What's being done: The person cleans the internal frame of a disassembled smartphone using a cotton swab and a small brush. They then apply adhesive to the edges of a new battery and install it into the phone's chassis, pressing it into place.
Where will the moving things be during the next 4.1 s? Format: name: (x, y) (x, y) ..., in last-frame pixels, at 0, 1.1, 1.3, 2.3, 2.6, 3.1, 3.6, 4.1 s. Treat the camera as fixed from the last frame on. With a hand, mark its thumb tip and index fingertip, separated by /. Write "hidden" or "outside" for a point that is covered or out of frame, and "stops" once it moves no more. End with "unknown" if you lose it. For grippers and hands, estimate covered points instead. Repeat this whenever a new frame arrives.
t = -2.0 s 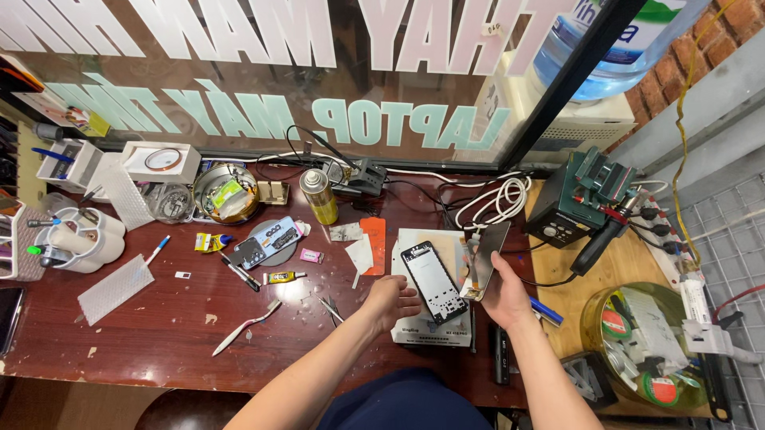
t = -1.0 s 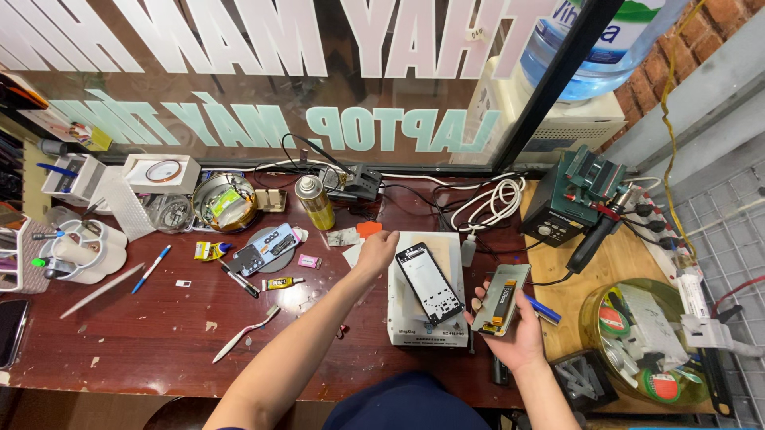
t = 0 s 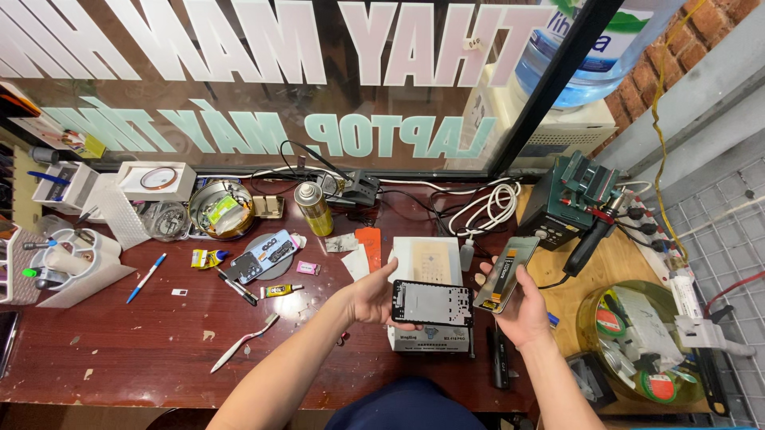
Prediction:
black smartphone chassis: (430, 303) (398, 255) (403, 256) (418, 252) (419, 252) (420, 256) (452, 293) (452, 293)
phone display panel with flex cable: (506, 274) (486, 264) (479, 274) (484, 283) (498, 281) (504, 271) (522, 263) (510, 268)
left hand: (394, 257)/(427, 292) (372, 258)/(416, 245) (383, 263)/(418, 246) (412, 257)/(421, 237) (413, 257)/(422, 237) (413, 261)/(425, 243) (437, 293)/(473, 276) (437, 291)/(474, 278)
right hand: (521, 267)/(496, 259) (493, 262)/(479, 248) (481, 273)/(475, 252) (492, 280)/(474, 269) (506, 280)/(490, 262) (512, 270)/(499, 253) (526, 270)/(515, 246) (511, 278)/(505, 252)

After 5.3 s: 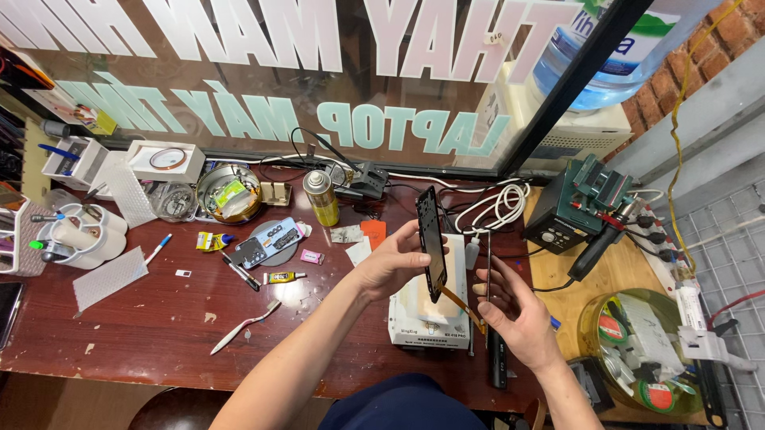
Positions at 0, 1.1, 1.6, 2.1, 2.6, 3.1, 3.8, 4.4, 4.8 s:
black smartphone chassis: (432, 244) (449, 262) (457, 266) (466, 269) (467, 271) (462, 272) (460, 278) (452, 281) (453, 280)
phone display panel with flex cable: (489, 277) (498, 278) (504, 275) (493, 266) (481, 265) (470, 267) (459, 273) (452, 281) (453, 280)
left hand: (429, 260)/(437, 223) (449, 292)/(457, 239) (459, 309)/(469, 237) (465, 306)/(475, 240) (465, 293)/(473, 242) (461, 291)/(468, 248) (452, 296)/(469, 269) (446, 275)/(453, 269) (448, 270)/(451, 246)
right hand: (480, 304)/(495, 259) (487, 307)/(507, 249) (488, 312)/(501, 254) (480, 300)/(489, 249) (472, 296)/(486, 244) (462, 298)/(478, 248) (448, 302)/(468, 255) (467, 283)/(467, 276) (468, 288)/(467, 278)

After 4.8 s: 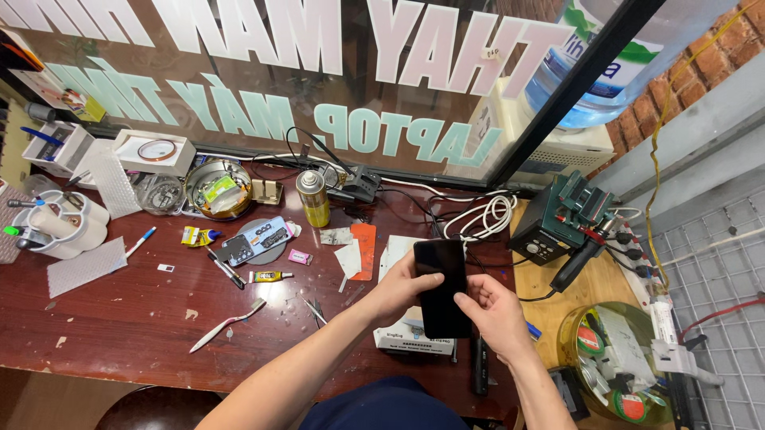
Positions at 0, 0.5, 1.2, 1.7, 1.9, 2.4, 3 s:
black smartphone chassis: (443, 288) (443, 294) (449, 283) (449, 280) (453, 270) (426, 280) (432, 279)
phone display panel with flex cable: (443, 288) (443, 294) (449, 283) (449, 280) (453, 270) hidden hidden
left hand: (439, 277)/(443, 254) (437, 273)/(440, 249) (437, 265)/(442, 268) (437, 289)/(433, 284) (437, 274)/(425, 257) (423, 272)/(429, 271) (429, 269)/(424, 252)
right hand: (458, 295)/(457, 285) (456, 301)/(455, 293) (460, 289)/(454, 285) (455, 293)/(453, 283) (453, 287)/(463, 268) (485, 291)/(485, 283) (443, 305)/(441, 293)

